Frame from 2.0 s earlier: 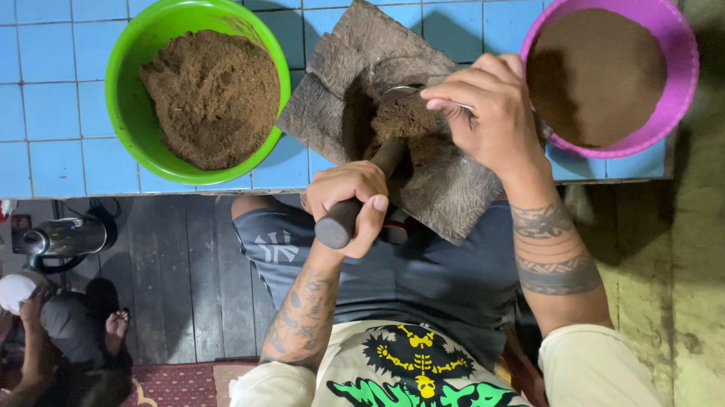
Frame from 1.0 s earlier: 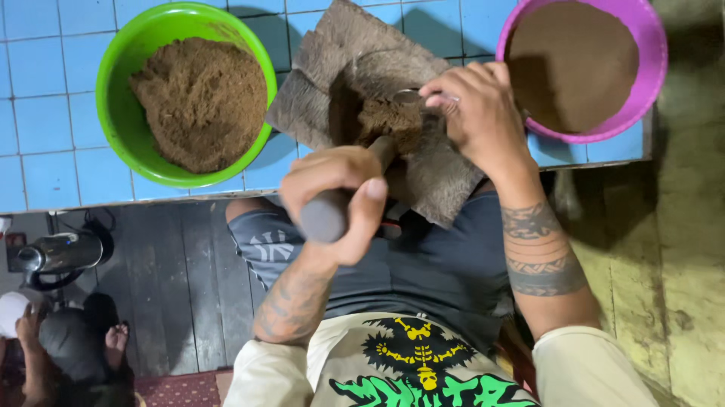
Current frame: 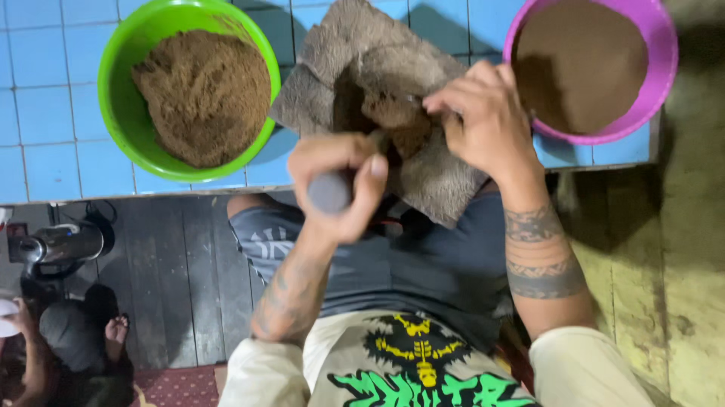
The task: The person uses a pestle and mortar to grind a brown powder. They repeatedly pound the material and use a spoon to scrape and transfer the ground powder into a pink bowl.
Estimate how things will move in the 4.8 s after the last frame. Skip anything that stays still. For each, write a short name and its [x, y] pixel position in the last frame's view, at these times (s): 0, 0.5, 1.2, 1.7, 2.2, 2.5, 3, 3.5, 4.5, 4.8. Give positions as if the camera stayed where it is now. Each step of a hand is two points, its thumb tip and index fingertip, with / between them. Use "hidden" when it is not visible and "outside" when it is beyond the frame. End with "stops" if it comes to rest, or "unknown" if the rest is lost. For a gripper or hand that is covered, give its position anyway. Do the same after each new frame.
dark wooden pestle: [358, 162] [351, 168] [362, 178] [361, 168] [360, 168] [352, 178] [347, 176] [356, 180] [345, 172] [359, 157]
metal spoon: [421, 102] [422, 108] [426, 108] [426, 98] [429, 94] [415, 110] [416, 114] [410, 107] [416, 104] [428, 83]
left hand: [380, 157]/[356, 187] [381, 161]/[356, 192] [401, 196]/[366, 222] [387, 173]/[360, 199] [385, 168]/[361, 196] [379, 183]/[347, 212] [369, 167]/[349, 202] [392, 184]/[359, 216] [363, 167]/[343, 197] [384, 149]/[365, 176]
right hand: [433, 105]/[428, 108] [440, 114]/[421, 115] [436, 102]/[432, 105] [434, 86]/[430, 78] [436, 92]/[434, 87] [411, 100]/[423, 107] [410, 104]/[422, 108] [410, 104]/[418, 115] [410, 98]/[421, 105] [434, 82]/[431, 84]

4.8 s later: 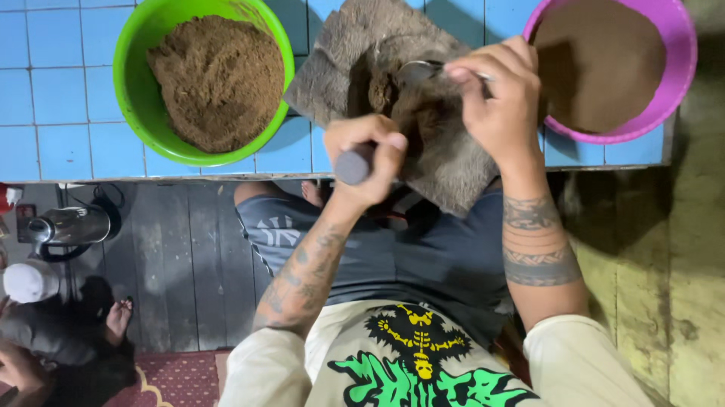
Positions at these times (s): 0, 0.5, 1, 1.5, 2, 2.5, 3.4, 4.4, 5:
metal spoon: [445, 71] [443, 71] [443, 73] [441, 75] [445, 74] [436, 77] [435, 94] [437, 89] [444, 63]
left hand: [401, 133]/[380, 161] [392, 109]/[373, 142] [394, 111]/[378, 145] [390, 140]/[366, 166] [424, 145]/[392, 168] [398, 133]/[376, 160] [401, 169]/[360, 193] [415, 165]/[381, 190] [379, 121]/[374, 158]
right hand: [452, 69]/[448, 73] [447, 77]/[448, 74] [445, 74]/[448, 74] [448, 69]/[446, 67] [448, 74]/[445, 72] [438, 87]/[434, 78] [441, 78]/[436, 89] [436, 78]/[433, 88] [453, 68]/[442, 65]

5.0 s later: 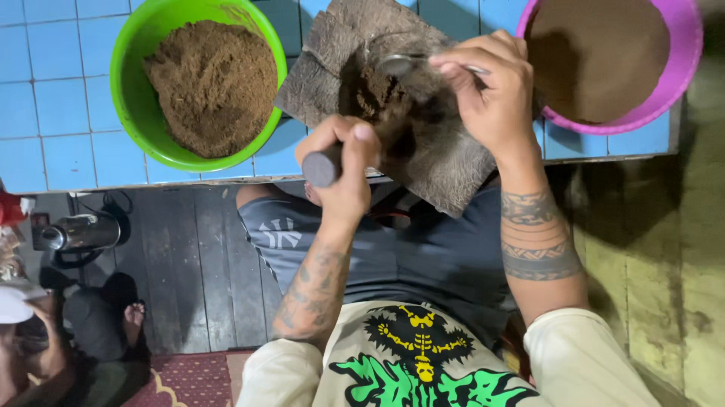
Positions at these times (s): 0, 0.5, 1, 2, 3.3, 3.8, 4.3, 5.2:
dark wooden pestle: [355, 145] [356, 153] [369, 155] [374, 144] [349, 169] [361, 159] [359, 148] [352, 150]
metal spoon: [432, 61] [426, 72] [436, 63] [428, 76] [419, 94] [404, 35] [419, 43] [404, 73]
left hand: [362, 124]/[361, 161] [375, 137]/[357, 173] [401, 148]/[377, 174] [403, 138]/[384, 163] [369, 180]/[338, 212] [371, 162]/[355, 186] stops
right hand: [440, 66]/[431, 63] [428, 76]/[430, 78] [447, 64]/[442, 67] [431, 74]/[429, 77] [418, 87]/[419, 94] [416, 26]/[413, 30] [412, 39]/[411, 43] [404, 66]/[406, 73]

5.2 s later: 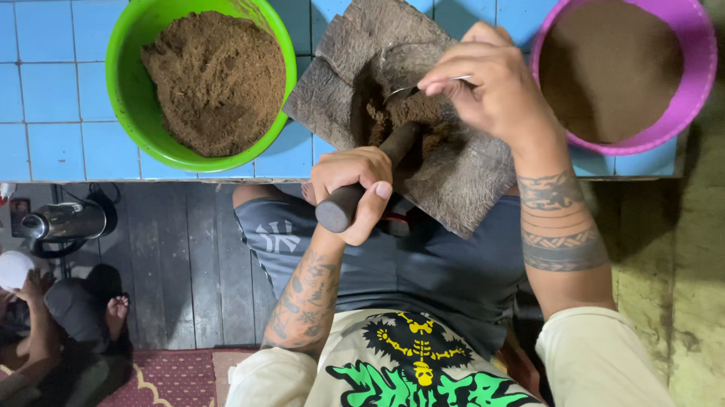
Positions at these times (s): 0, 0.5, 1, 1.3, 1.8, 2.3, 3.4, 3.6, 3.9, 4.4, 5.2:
dark wooden pestle: [373, 168] [373, 167] [373, 169] [373, 169] [372, 168] [368, 171] [370, 184] [374, 157] [377, 184] [379, 181] [386, 175]
metal spoon: [426, 86] [425, 73] [420, 81] [425, 81] [433, 66] [428, 69] [451, 89] [451, 88] [443, 108] [453, 107] [440, 113]
left hand: [389, 180]/[369, 202] [390, 179]/[369, 201] [389, 180]/[371, 202] [389, 180]/[371, 202] [388, 178]/[371, 200] [385, 180]/[367, 202] [398, 166]/[389, 208] [388, 136]/[369, 172] [384, 203]/[359, 230] [411, 187]/[368, 214] [415, 190]/[384, 216]
right hand: [427, 80]/[426, 86] [427, 72]/[422, 76] [424, 74]/[419, 83] [425, 76]/[420, 81] [430, 73]/[427, 71] [428, 73]/[427, 73] [451, 88]/[449, 90] [451, 88]/[452, 85] [446, 101]/[447, 102] [457, 106]/[456, 105] [448, 122]/[433, 111]

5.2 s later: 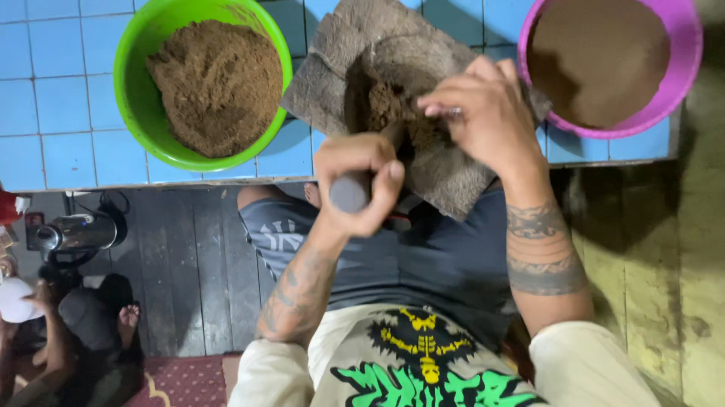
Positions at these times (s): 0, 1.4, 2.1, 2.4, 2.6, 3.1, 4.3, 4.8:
dark wooden pestle: [374, 157] [395, 157] [387, 177] [394, 148] [395, 172] [382, 177] [378, 158] [372, 161]
metal spoon: [429, 107] [441, 84] [430, 108] [443, 94] [427, 108] [426, 104] [432, 93] [436, 94]
left hand: [401, 169]/[375, 198] [436, 176]/[404, 196] [424, 180]/[396, 210] [421, 142]/[391, 176] [426, 183]/[392, 218] [418, 201]/[382, 232] [402, 156]/[383, 183] [396, 155]/[373, 186]
right hand: [437, 116]/[423, 106] [444, 93]/[438, 85] [432, 110]/[427, 109] [439, 92]/[437, 92] [430, 105]/[430, 113] [429, 101]/[430, 111] [436, 96]/[428, 95] [435, 95]/[440, 96]

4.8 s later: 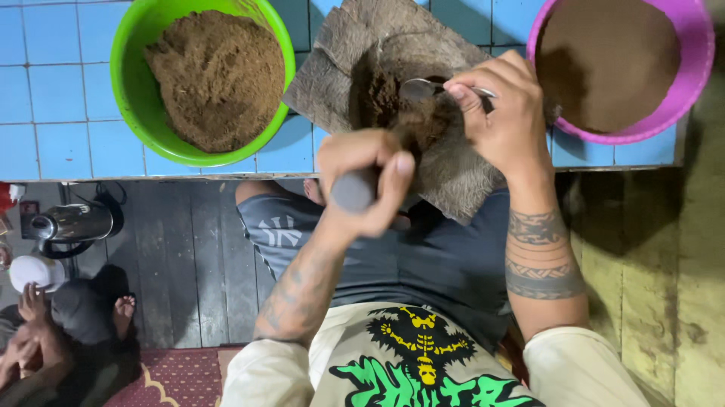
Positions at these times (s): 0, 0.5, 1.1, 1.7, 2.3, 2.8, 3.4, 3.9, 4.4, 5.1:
dark wooden pestle: [381, 159] [383, 156] [381, 149] [384, 148] [390, 178] [383, 179] [386, 172] [385, 173] [383, 166] [390, 150]
metal spoon: [446, 88] [450, 82] [441, 89] [437, 94] [429, 103] [431, 112] [438, 107] [442, 103] [441, 100] [445, 97]
left hand: [407, 154]/[380, 185] [412, 162]/[389, 190] [399, 142]/[377, 176] [407, 149]/[377, 187] [442, 208]/[398, 237] [424, 197]/[383, 225] [417, 183]/[381, 215] [425, 197]/[389, 222] [420, 196]/[385, 221] [417, 152]/[390, 182]
right hand: [446, 90]/[449, 91] [453, 85]/[451, 84] [443, 93]/[435, 92] [438, 102]/[438, 107] [431, 105]/[430, 113] [433, 106]/[437, 115] [442, 95]/[441, 102] [446, 92]/[446, 100] [442, 97]/[442, 98] [450, 91]/[447, 95]

